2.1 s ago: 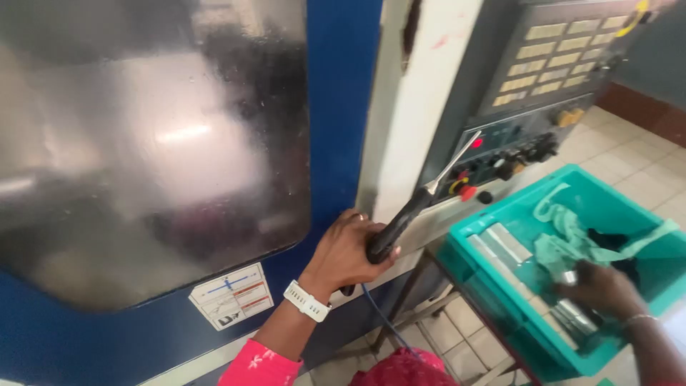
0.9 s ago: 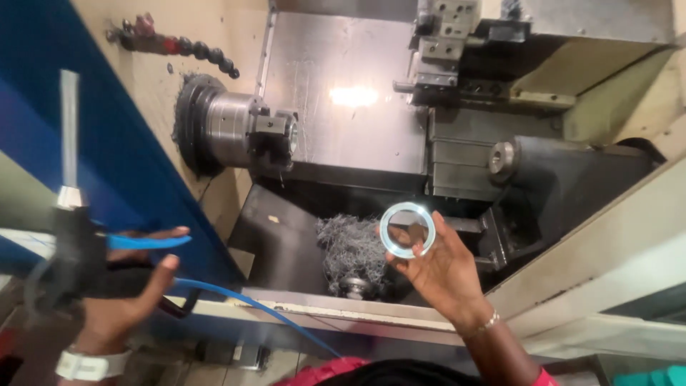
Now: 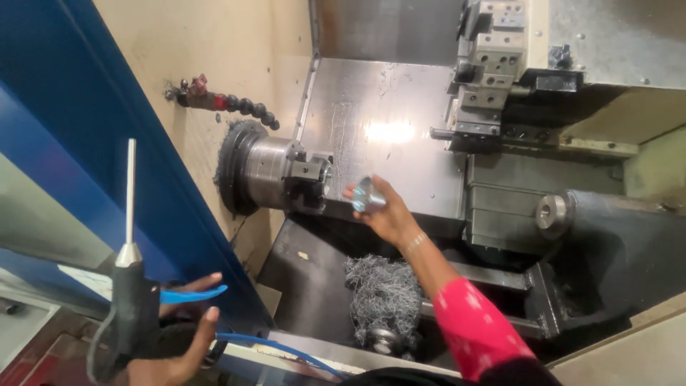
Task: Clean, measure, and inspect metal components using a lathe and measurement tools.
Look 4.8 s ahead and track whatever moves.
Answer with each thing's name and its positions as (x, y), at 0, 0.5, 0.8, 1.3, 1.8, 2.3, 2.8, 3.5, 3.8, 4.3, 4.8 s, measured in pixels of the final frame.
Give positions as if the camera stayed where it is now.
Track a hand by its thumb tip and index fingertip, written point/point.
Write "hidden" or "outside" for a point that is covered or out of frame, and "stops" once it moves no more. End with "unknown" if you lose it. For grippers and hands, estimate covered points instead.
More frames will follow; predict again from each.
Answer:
black air blow gun with blue trigger and hose: (131, 306) (269, 296) (327, 241) (343, 211) (340, 202) (346, 272) (321, 221) (201, 266) (196, 264) (186, 262) (177, 264)
shiny metal ring: (369, 196) (344, 161) (384, 206) (417, 299) (422, 282) (394, 239) (354, 201) (333, 186) stops
shiny metal ring: (327, 178) (328, 181) (367, 225) (392, 315) (399, 303) (372, 264) hidden hidden hidden hidden hidden
left hand: (214, 314)/(211, 285) (301, 316)/(283, 281) (322, 271)/(315, 257) (333, 235)/(329, 231) (328, 228)/(324, 226) (342, 300)/(331, 292) (315, 243)/(303, 234) (221, 300)/(230, 266) (217, 294)/(221, 261) (207, 295)/(211, 261) (201, 294)/(201, 251)
right hand: (378, 176)/(359, 181) (350, 139)/(335, 153) (385, 185)/(376, 196) (428, 276)/(398, 290) (436, 263)/(401, 274) (404, 220)/(383, 233) (356, 185)/(347, 189) (331, 170)/(341, 181) stops

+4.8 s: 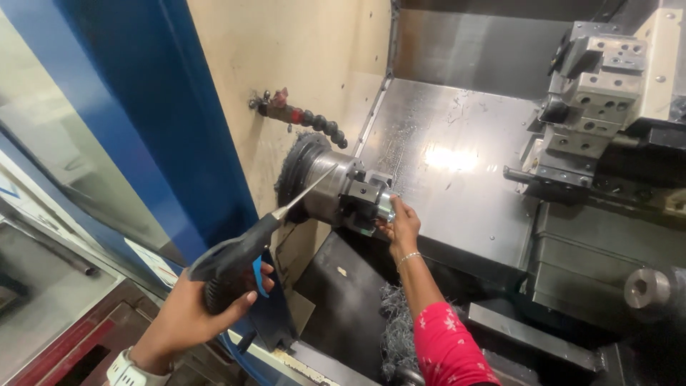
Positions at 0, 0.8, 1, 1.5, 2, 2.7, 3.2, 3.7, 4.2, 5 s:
black air blow gun with blue trigger and hose: (236, 263) (239, 254) (249, 255) (281, 265) (285, 279) (385, 375) outside outside outside outside
blue sliding lathe door with window: (113, 172) (113, 172) (113, 172) (113, 172) (174, 170) (331, 243) (433, 342) outside stops
shiny metal ring: (386, 206) (383, 206) (384, 205) (390, 194) (391, 191) hidden hidden hidden hidden hidden
shiny metal ring: hidden hidden hidden (407, 232) (393, 232) outside outside outside outside outside
left hand: (252, 297)/(259, 254) (260, 293)/(264, 249) (265, 297)/(271, 255) (295, 308)/(304, 272) (308, 329)/(320, 292) outside outside outside outside outside
right hand: (392, 196)/(393, 204) (384, 198)/(384, 200) (384, 198)/(384, 198) (391, 196)/(384, 198) (399, 217)/(394, 219) outside outside outside outside outside

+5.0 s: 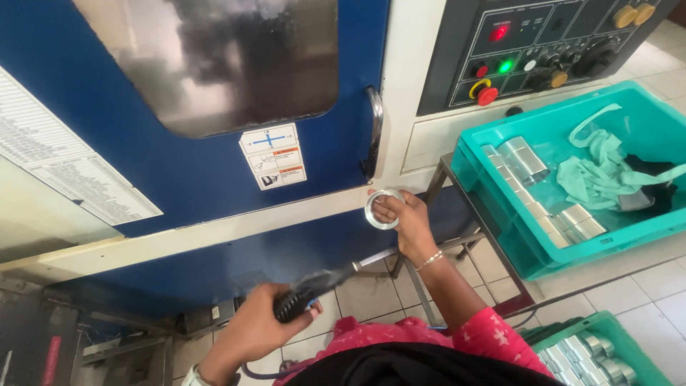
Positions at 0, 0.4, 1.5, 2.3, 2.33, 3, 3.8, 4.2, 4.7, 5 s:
black air blow gun with blue trigger and hose: (308, 293) (274, 294) (248, 290) (236, 279) (235, 277) (463, 169) hidden hidden hidden hidden
shiny metal ring: (384, 209) (357, 209) (352, 217) (345, 216) (345, 223) (461, 275) (298, 299) outside outside outside
left hand: (311, 309)/(306, 301) (282, 314)/(270, 314) (264, 307)/(256, 309) (249, 296)/(246, 293) (250, 294)/(246, 291) (472, 194)/(478, 172) (290, 308)/(284, 286) outside outside outside
right hand: (384, 199)/(381, 196) (349, 200)/(349, 192) (322, 203)/(336, 211) (317, 210)/(332, 209) (323, 209)/(334, 207) (463, 268)/(458, 258) (311, 266)/(297, 275) outside outside outside

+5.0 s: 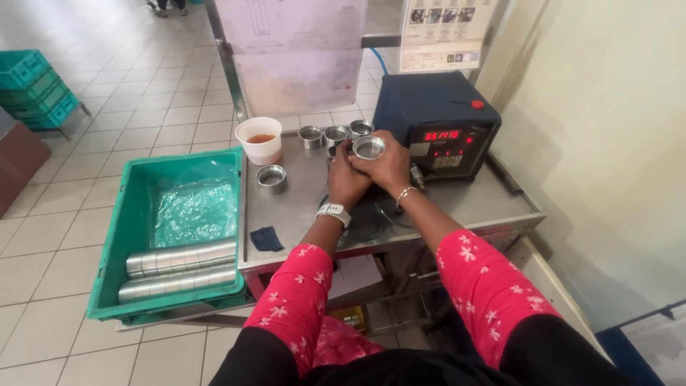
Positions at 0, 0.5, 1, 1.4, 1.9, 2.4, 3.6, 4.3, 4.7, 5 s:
left hand: (378, 164)/(348, 137) (382, 172)/(333, 127) (382, 172)/(340, 129) (384, 172)/(345, 132) (387, 173)/(345, 133) (390, 160)/(363, 132) unknown
right hand: (351, 159)/(371, 139) (362, 158)/(363, 140) (372, 144)/(368, 137) (376, 143)/(372, 138) (382, 140)/(379, 148) (419, 149)/(418, 156) unknown

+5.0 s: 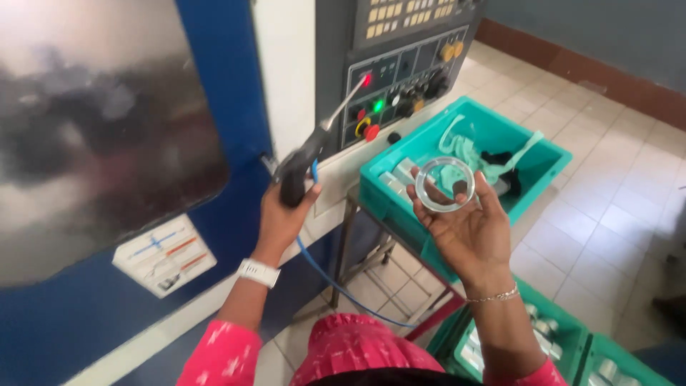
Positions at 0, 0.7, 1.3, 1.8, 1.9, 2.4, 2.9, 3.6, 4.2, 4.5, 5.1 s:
black air blow gun with blue trigger and hose: (300, 168) (308, 167) (271, 178) (65, 292) (16, 317) outside outside outside outside outside outside
blue sliding lathe door with window: (113, 145) (113, 145) (27, 181) outside outside outside outside stops
shiny metal ring: hidden hidden hidden hidden hidden outside outside outside outside (68, 224) (53, 202)
shiny metal ring: (445, 184) (486, 211) (466, 203) (340, 250) (295, 267) (153, 218) (144, 170) outside outside (39, 200) (25, 185)
left hand: (321, 188)/(307, 180) (324, 190)/(308, 181) (287, 203)/(271, 192) (91, 309)/(61, 299) (52, 331)/(17, 324) outside (15, 270)/outside outside (1, 255)/outside outside outside
right hand: (483, 173)/(462, 199) (510, 174)/(497, 163) (457, 178)/(465, 183) unknown

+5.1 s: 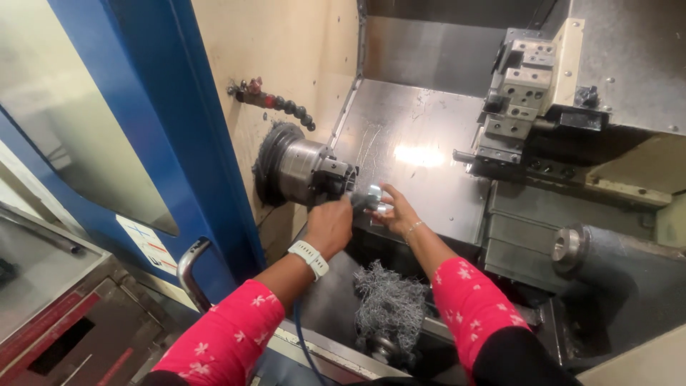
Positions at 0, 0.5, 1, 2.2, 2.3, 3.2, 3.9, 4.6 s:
black air blow gun with blue trigger and hose: (358, 202) (350, 203) (230, 219) (224, 216) (232, 215) (290, 248) (235, 211) (344, 358)
blue sliding lathe door with window: (113, 150) (113, 150) (113, 150) (103, 141) (111, 134) (136, 126) (253, 208) (286, 259)
shiny metal ring: (377, 216) hidden hidden hidden hidden hidden outside outside
shiny metal ring: (377, 197) (358, 187) (359, 187) (354, 188) (356, 186) (352, 176) (344, 195) hidden
left hand: (341, 216)/(342, 207) (335, 220)/(334, 209) (246, 251)/(242, 241) (244, 243)/(241, 229) (249, 244)/(248, 231) (297, 279)/(293, 250) (267, 250)/(265, 236) outside/(383, 353)
right hand: (381, 184)/(375, 198) (366, 176)/(361, 182) (363, 175)/(359, 184) (355, 178)/(352, 185) (356, 178)/(352, 187) (349, 186)/(344, 190) outside outside

